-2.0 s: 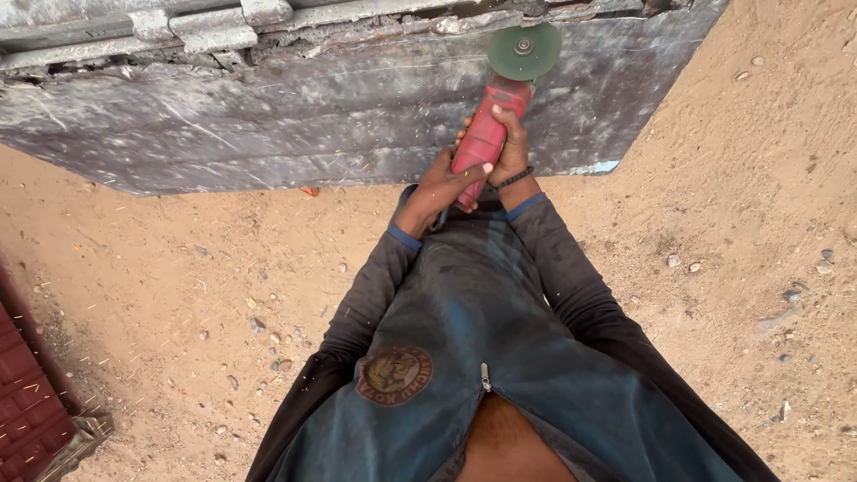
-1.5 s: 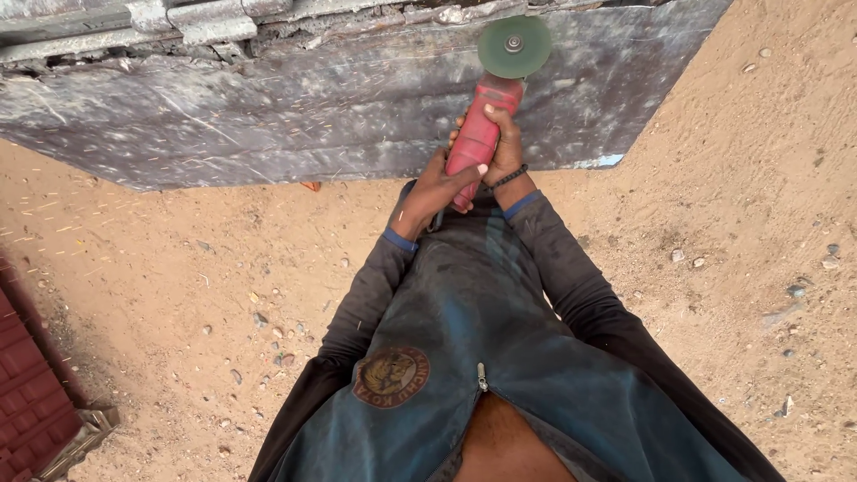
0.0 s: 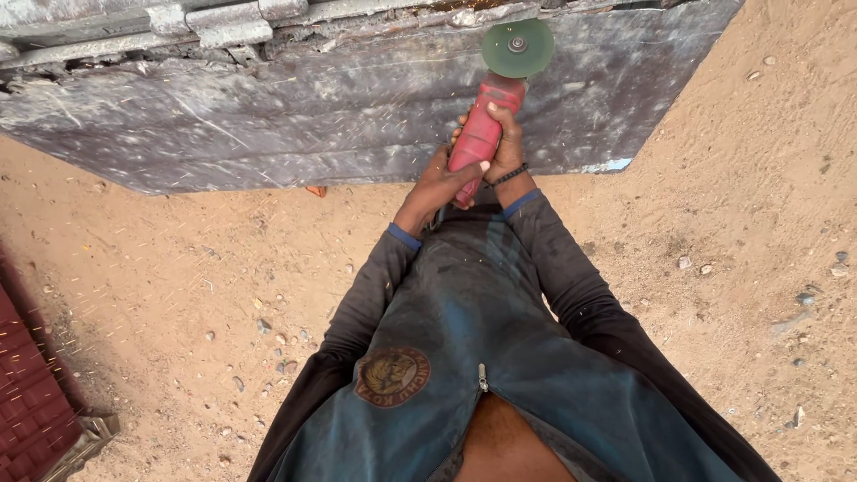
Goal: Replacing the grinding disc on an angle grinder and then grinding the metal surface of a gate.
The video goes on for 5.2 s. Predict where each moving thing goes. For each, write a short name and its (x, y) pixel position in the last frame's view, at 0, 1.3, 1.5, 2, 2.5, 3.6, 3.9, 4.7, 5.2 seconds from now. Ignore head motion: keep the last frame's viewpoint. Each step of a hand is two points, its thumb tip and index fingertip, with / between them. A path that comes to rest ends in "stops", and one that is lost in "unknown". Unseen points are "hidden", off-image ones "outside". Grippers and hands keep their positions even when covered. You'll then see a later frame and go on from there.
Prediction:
right hand: (493, 105)/(473, 108) (496, 108)/(476, 112) (495, 111)/(475, 112) (495, 109)/(475, 112) (494, 109)/(475, 111) (483, 112)/(466, 117) stops

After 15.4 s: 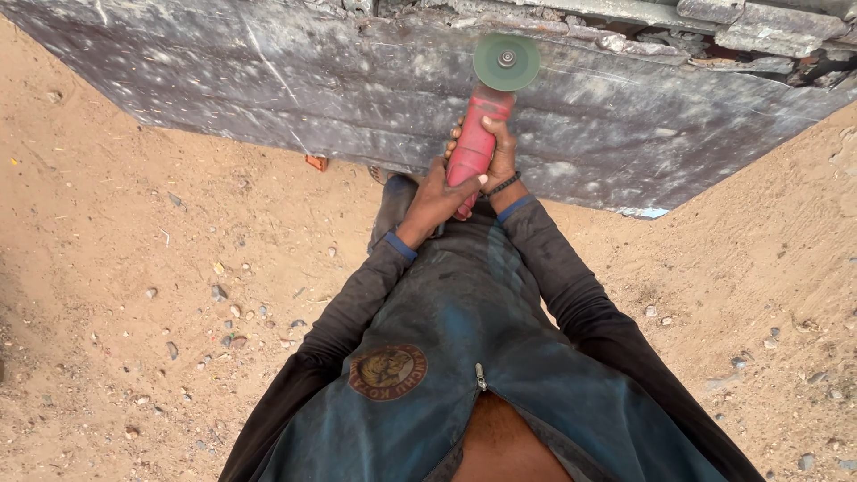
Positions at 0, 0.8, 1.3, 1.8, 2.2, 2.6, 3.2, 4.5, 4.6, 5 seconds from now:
red angle grinder with green disc: (487, 119) (484, 122) (482, 123) (481, 122) (483, 122) (479, 127) (474, 125) (469, 123) stops
left hand: (481, 177)/(456, 166) (480, 178)/(453, 167) (477, 179)/(449, 169) (477, 177)/(448, 168) (477, 179)/(451, 170) (474, 181)/(446, 171) stops
right hand: (487, 120)/(464, 120) (482, 123)/(459, 123) (481, 124)/(459, 126) (480, 122)/(459, 123) (482, 123)/(460, 124) (477, 126)/(456, 127) (474, 125)/(452, 127) (468, 124)/(446, 126) stops

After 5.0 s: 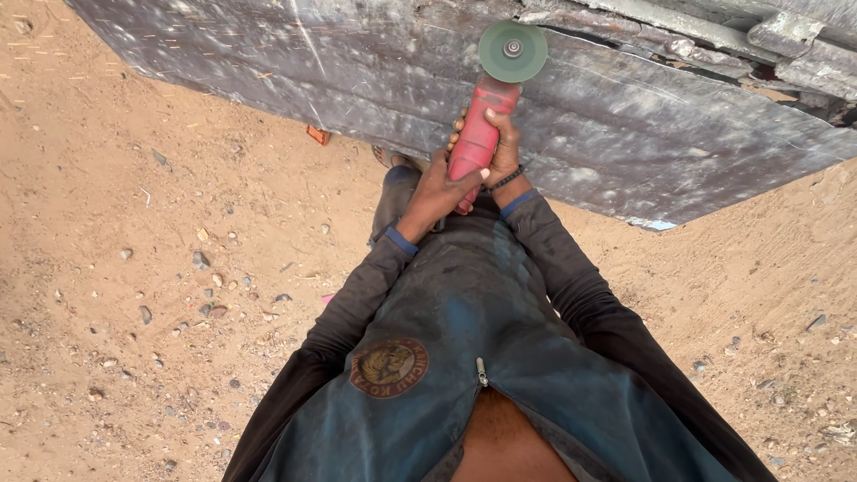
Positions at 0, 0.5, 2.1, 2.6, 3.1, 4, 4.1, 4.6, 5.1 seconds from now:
red angle grinder with green disc: (490, 111) (494, 113) (315, 125) (346, 123) (407, 120) (434, 124) (430, 128) (504, 142) (543, 148)
long thin gray metal strip: (656, 47) (656, 47) hidden hidden hidden (691, 217) stops
left hand: (485, 170)/(457, 156) (484, 173)/(458, 156) (365, 186)/(358, 171) (386, 190)/(381, 176) (425, 194)/(420, 175) (447, 203)/(440, 174) (447, 208)/(441, 177) (483, 223)/(486, 179) (517, 211)/(514, 173)

